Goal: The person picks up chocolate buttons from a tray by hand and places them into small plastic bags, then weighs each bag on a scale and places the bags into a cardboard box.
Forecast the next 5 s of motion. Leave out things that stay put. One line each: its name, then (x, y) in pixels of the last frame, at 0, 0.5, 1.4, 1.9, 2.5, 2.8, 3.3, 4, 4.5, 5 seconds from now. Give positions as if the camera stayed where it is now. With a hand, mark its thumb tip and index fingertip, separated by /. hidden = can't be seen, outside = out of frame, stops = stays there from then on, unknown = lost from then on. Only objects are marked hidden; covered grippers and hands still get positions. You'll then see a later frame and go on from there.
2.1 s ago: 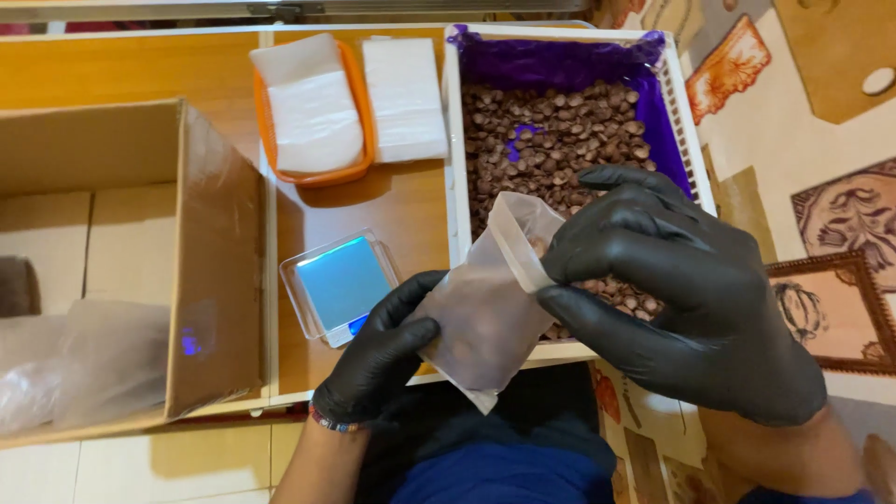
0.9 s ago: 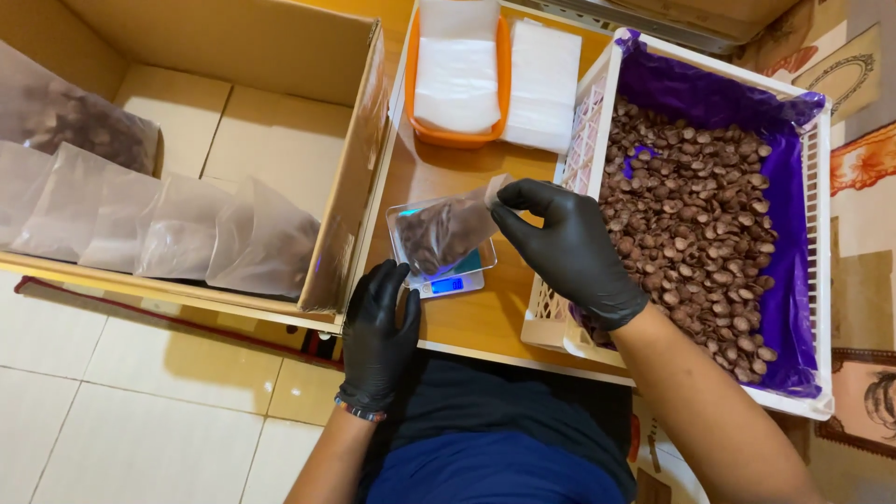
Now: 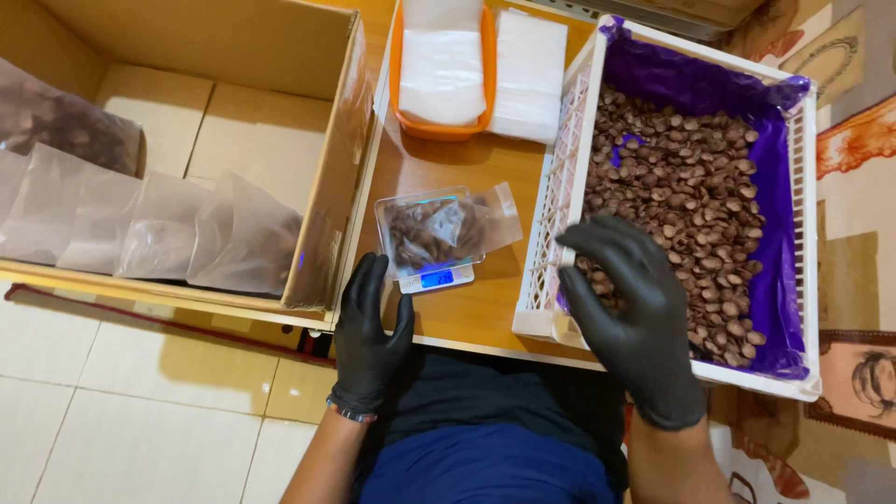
translucent plastic bag of chocolate buttons: (445, 228) (445, 228) (445, 228) (445, 228) (445, 228) (445, 228) (445, 228) (477, 265) (529, 327) (525, 384)
left hand: (404, 292)/(387, 258) (406, 310)/(385, 273) (408, 310)/(390, 273) (408, 310)/(390, 274) (406, 312)/(389, 275) (407, 311)/(389, 275) (413, 304)/(397, 266) (491, 323)/(432, 255) (509, 372)/(514, 317) (510, 425)/(525, 365)
right hand: (565, 266)/(563, 239) (585, 382)/(569, 370) (582, 352)/(569, 346) (583, 360)/(567, 353) (582, 360)/(569, 352) (553, 314)/(553, 279) (508, 224)/(514, 219) (512, 244)/(505, 241) (591, 296)/(560, 247) (547, 328)/(520, 339)

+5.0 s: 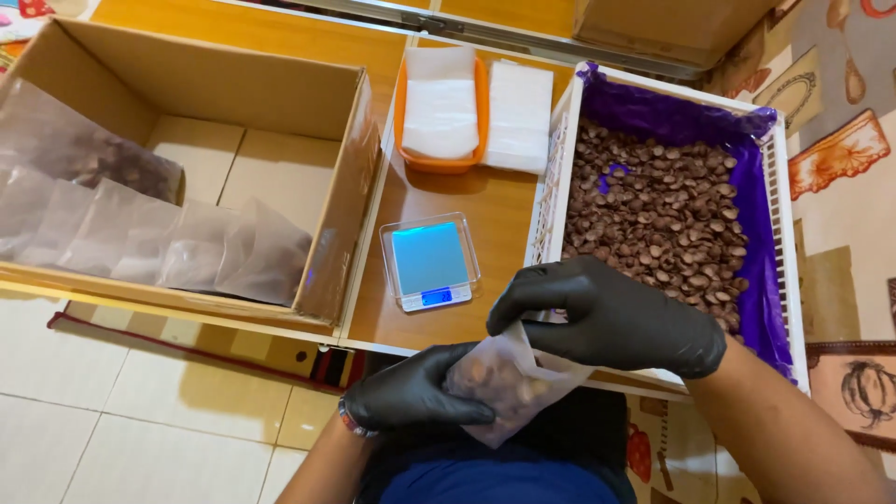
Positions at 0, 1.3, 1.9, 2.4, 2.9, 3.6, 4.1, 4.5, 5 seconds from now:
translucent plastic bag of chocolate buttons: (508, 382) (472, 347) (477, 356) (466, 407) (463, 403) (461, 363) (459, 370) (460, 381) (476, 373)
left hand: (493, 418)/(511, 367) (469, 380)/(476, 329) (461, 393)/(467, 346) (446, 436)/(472, 390) (436, 437)/(462, 388) (437, 401)/(453, 354) (441, 394)/(458, 368) (430, 407)/(450, 377) (446, 396)/(460, 340)
right hand: (517, 321)/(493, 330) (496, 347)/(525, 336) (548, 307)/(528, 333) (503, 348)/(502, 350) (508, 335)/(505, 325) (510, 309)/(504, 286) (513, 349)/(512, 342) (533, 367)/(527, 352) (530, 339)/(522, 344)

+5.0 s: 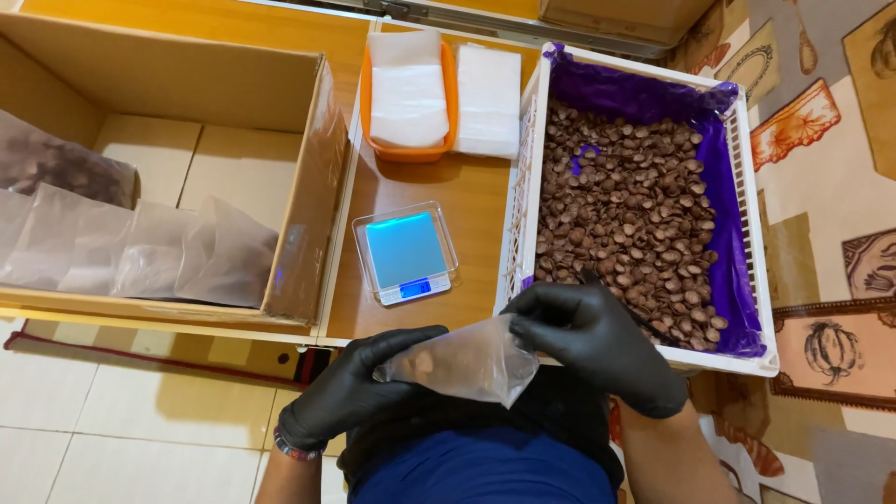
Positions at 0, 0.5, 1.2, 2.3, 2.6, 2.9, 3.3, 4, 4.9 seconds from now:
translucent plastic bag of chocolate buttons: (459, 363) (453, 367) (488, 328) (500, 336) (490, 332) (497, 340) (493, 336) (493, 349) (491, 334)
left hand: (430, 388)/(440, 330) (424, 392)/(438, 361) (433, 342)/(425, 280) (485, 339)/(495, 326) (485, 345)/(469, 342) (483, 346)/(470, 343) (492, 361)/(485, 338) (478, 334)/(471, 344) (483, 345)/(480, 328)
right hand: (510, 325)/(503, 331) (507, 371)/(503, 345) (509, 356)/(506, 341) (516, 361)/(522, 344) (514, 363)/(519, 345) stops

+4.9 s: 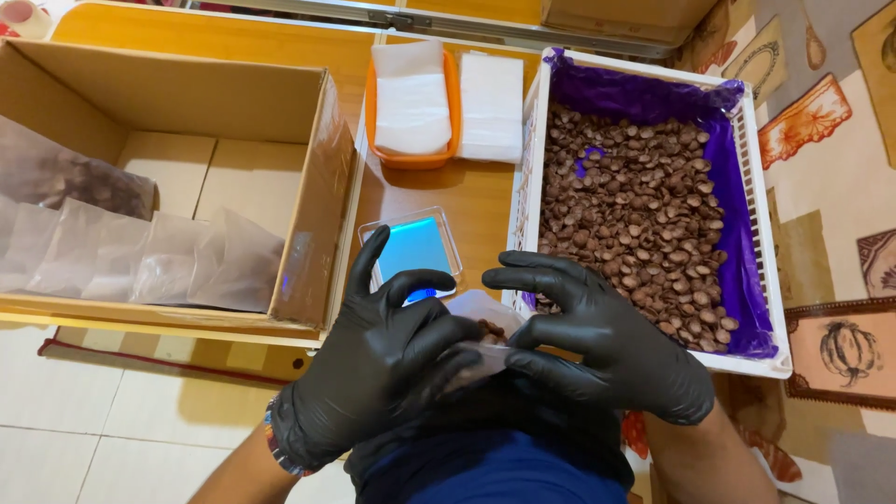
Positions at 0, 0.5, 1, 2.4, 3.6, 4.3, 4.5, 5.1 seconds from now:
translucent plastic bag of chocolate buttons: (484, 336) (480, 338) (475, 325) (465, 339) (453, 361) (451, 371) (468, 393) (436, 340)
left hand: (475, 346)/(473, 330) (457, 332)/(461, 343) (487, 355)/(482, 334) (428, 326)/(445, 334) (433, 398)/(462, 340) (439, 431)/(454, 362) (438, 452)/(454, 386) (446, 405)/(439, 346)
right hand: (514, 362)/(514, 354) (506, 360)/(509, 352) (496, 367)/(499, 356) (511, 364)/(509, 353) (497, 333)/(494, 331) (523, 358)/(509, 360) (492, 356)/(451, 291) (480, 373)/(477, 279)

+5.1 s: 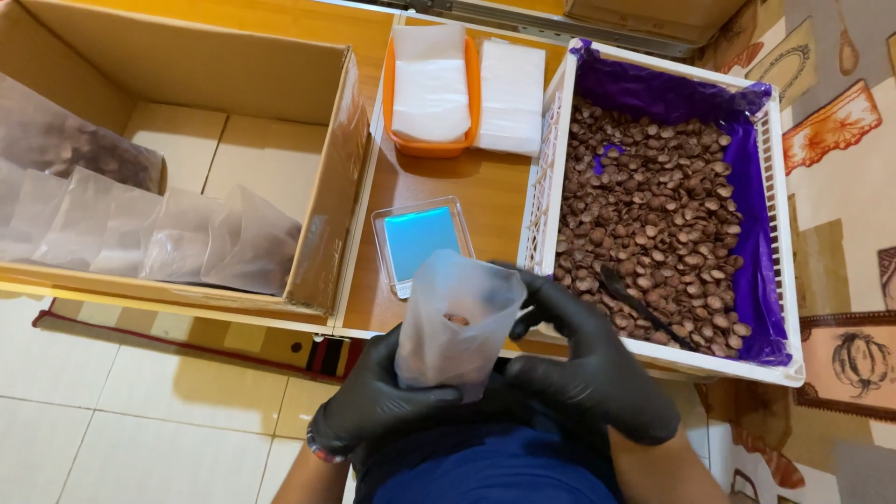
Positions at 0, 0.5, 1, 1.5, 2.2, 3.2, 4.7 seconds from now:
translucent plastic bag of chocolate buttons: (454, 329) (470, 342) (475, 353) (477, 352) (477, 355) (464, 341) (476, 351)
left hand: (463, 395)/(455, 335) (480, 399)/(465, 338) (476, 402)/(464, 336) (443, 344)/(443, 342) (433, 343)/(428, 338) (433, 325)/(429, 320) (481, 389)/(465, 352)
right hand: (505, 365)/(502, 269) (516, 339)/(516, 296) (526, 332)/(515, 329) (522, 339)/(514, 328) (531, 341)/(532, 327) (492, 345)/(480, 287) (448, 279)/(475, 284)

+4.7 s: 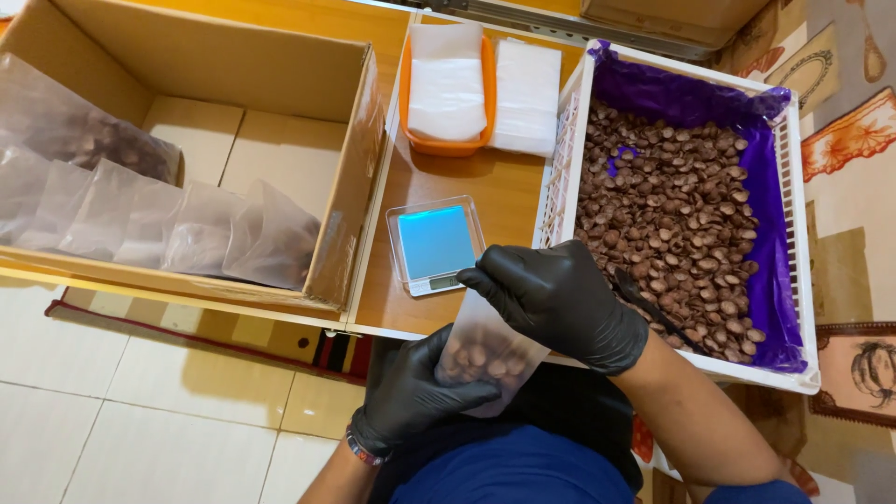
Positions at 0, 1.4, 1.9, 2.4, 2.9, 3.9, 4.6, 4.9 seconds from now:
translucent plastic bag of chocolate buttons: (490, 350) (472, 336) (404, 257) (180, 44) (92, 60) (88, 132) (88, 132) hidden
left hand: (494, 387)/(478, 350) (481, 387)/(465, 332) (411, 345)/(344, 218) outside outside outside outside (97, 79)/(90, 100)
right hand: (466, 276)/(493, 282) (483, 314)/(463, 271) (433, 234)/(419, 216) unknown

